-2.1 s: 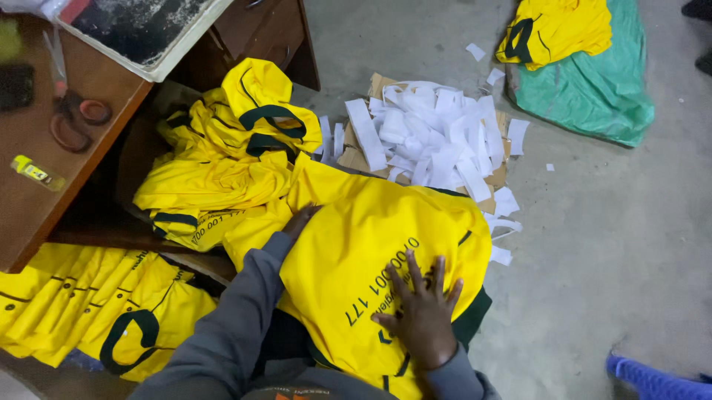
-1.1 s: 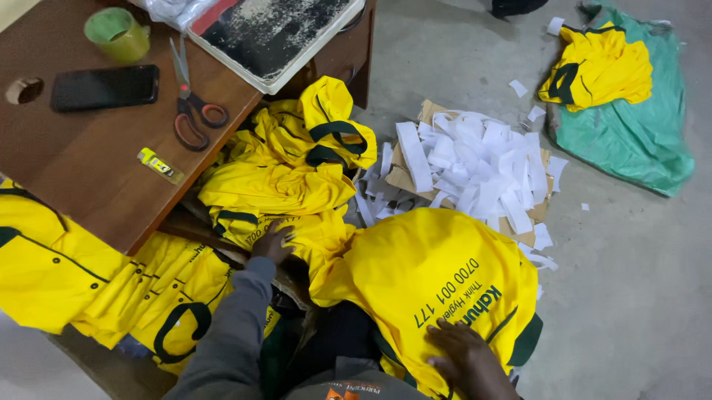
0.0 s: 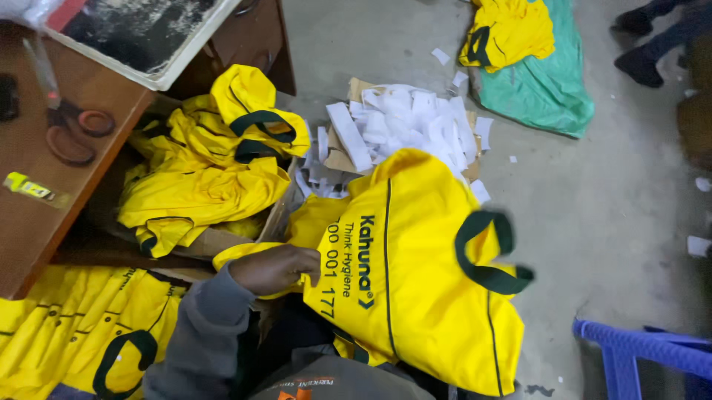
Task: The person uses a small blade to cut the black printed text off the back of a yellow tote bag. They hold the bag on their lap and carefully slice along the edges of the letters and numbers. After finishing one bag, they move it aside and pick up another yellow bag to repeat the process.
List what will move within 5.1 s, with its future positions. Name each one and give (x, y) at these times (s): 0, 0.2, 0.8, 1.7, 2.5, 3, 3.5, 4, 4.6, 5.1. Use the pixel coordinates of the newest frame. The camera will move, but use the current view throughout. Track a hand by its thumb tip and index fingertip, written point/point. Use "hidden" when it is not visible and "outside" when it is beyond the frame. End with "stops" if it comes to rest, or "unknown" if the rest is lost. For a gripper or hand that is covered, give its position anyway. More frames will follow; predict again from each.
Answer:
yellow shirt with dark Kahuna lettering: (406, 267) (399, 272) (383, 248) (364, 261) (365, 262) (356, 265) (359, 258) stops
small thread snips: hidden (303, 278) (303, 267) (303, 250) (366, 303) (366, 285) (382, 323) (391, 325) (389, 312) (387, 309)
left hand: (309, 278)/(325, 282) (301, 288)/(317, 288) (317, 245)/(319, 225) (310, 265)/(316, 254) (375, 319)/(380, 289) (373, 310)/(373, 275) (391, 342)/(390, 319) (393, 339)/(397, 322) (391, 326)/(393, 310) (388, 323)/(393, 307)
right hand: (438, 265)/(438, 268) (485, 337)/(492, 328) (437, 264)/(436, 264) (426, 295)/(413, 280) (455, 287)/(446, 269) (425, 307)/(414, 287) (425, 304)/(416, 286) (429, 304)/(419, 287) (435, 304)/(419, 285) (434, 309)/(420, 290)

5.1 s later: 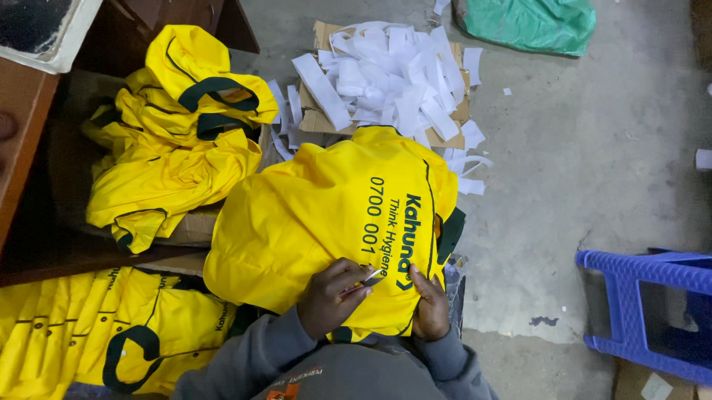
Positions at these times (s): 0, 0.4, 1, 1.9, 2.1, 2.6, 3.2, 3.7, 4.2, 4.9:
small thread snips: (368, 280) (370, 279) (373, 274) (373, 274) (373, 271) (384, 279) (392, 292) (393, 291) (393, 289) (396, 296)
left hand: (371, 293)/(374, 277) (372, 290)/(378, 274) (371, 285)/(378, 270) (371, 284)/(379, 270) (371, 280)/(381, 270) (384, 292)/(388, 276) (395, 307)/(395, 285) (397, 306)/(396, 286) (396, 301)/(398, 290) (396, 308)/(400, 295)
right hand: (419, 272)/(405, 252) (419, 273)/(405, 250) (413, 278)/(405, 253) (421, 276)/(405, 253) (419, 275)/(405, 253) (434, 276)/(416, 253) (437, 276)/(417, 256) (437, 276)/(418, 254) (437, 272)/(418, 259) (430, 266)/(417, 257)

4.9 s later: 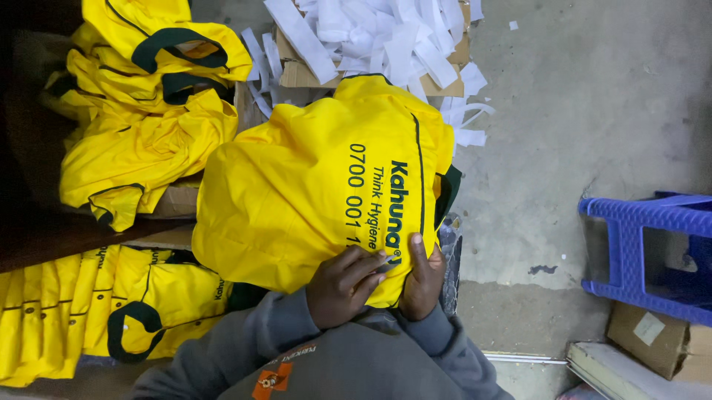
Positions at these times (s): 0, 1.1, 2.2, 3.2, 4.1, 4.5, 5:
small thread snips: (385, 267) (388, 267) (388, 271) (353, 263) (353, 264) (354, 268) (359, 266)
left hand: (385, 279)/(389, 265) (389, 281)/(391, 260) (390, 287)/(391, 280) (353, 273)/(360, 261) (353, 275)/(356, 258) (355, 277)/(359, 261) (359, 276)/(364, 263)
right hand: (420, 234)/(406, 225) (417, 241)/(407, 223) (399, 237)/(381, 216) (424, 210)/(390, 205) (424, 225)/(390, 207) stops

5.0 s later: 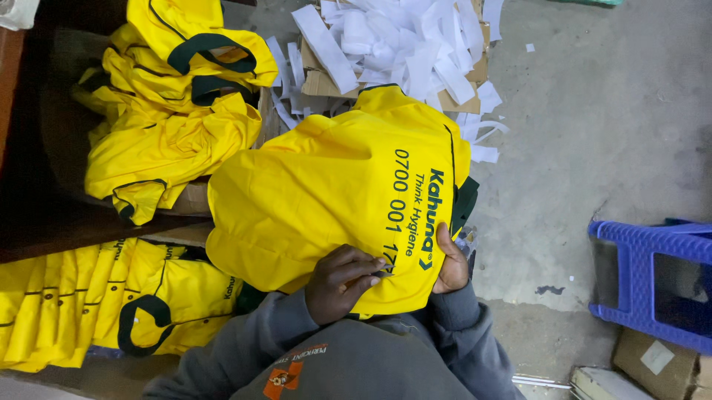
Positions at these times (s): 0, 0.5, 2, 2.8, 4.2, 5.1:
left hand: (379, 282)/(385, 269) (376, 278)/(382, 271) (383, 274)/(388, 262) (381, 272)/(382, 271) (377, 271)/(380, 265) (374, 266)/(380, 264)
right hand: (444, 234)/(410, 218) (445, 231)/(412, 220) (433, 258)/(417, 233) (433, 256)/(419, 237) (436, 257)/(419, 241) (435, 264)/(420, 244)

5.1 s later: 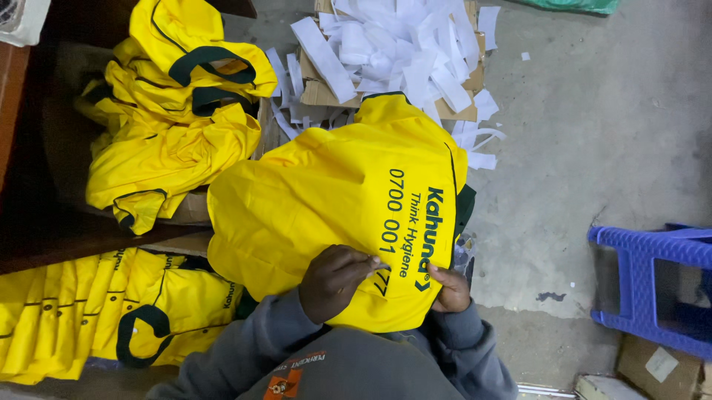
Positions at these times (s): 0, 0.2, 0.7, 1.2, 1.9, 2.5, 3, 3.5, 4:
small thread snips: (377, 266) (377, 259) (381, 257) (379, 254) (381, 254) (382, 250) (397, 287) (355, 217) (375, 241)
left hand: (373, 273)/(378, 271) (371, 269)/(377, 264) (375, 265)/(380, 260) (375, 263)/(380, 254) (378, 263)/(385, 259) (378, 258)/(384, 256) (404, 298)/(409, 289) (367, 229)/(371, 214) (377, 254)/(383, 249)
right hand: (434, 270)/(419, 250) (429, 267)/(413, 242) (429, 270)/(413, 244) (426, 273)/(414, 243) (427, 280)/(415, 259) (429, 283)/(414, 258) (409, 235)/(392, 222) (417, 232)/(406, 215) (418, 233)/(409, 214)

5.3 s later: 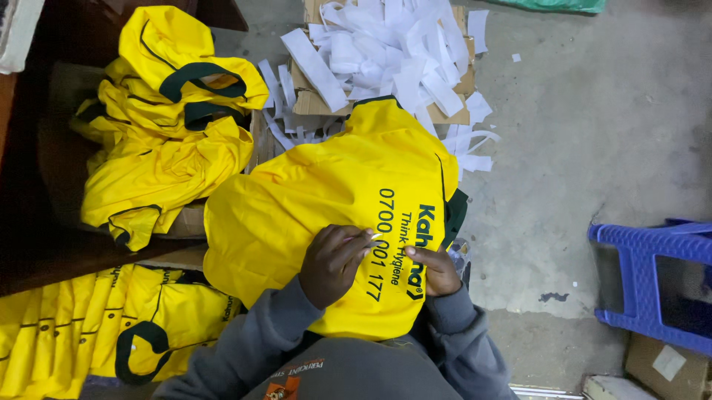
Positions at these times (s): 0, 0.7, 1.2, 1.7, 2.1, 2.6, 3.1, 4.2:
small thread snips: (370, 240) (370, 238) (371, 238) (373, 234) (379, 257) (303, 201) (356, 225) (373, 231)
left hand: (369, 253)/(376, 242) (368, 247)/(375, 238) (368, 246)/(373, 243) (370, 244)/(378, 240) (384, 279)/(393, 253) (331, 210)/(339, 185) (372, 238)/(372, 205) (375, 242)/(380, 231)

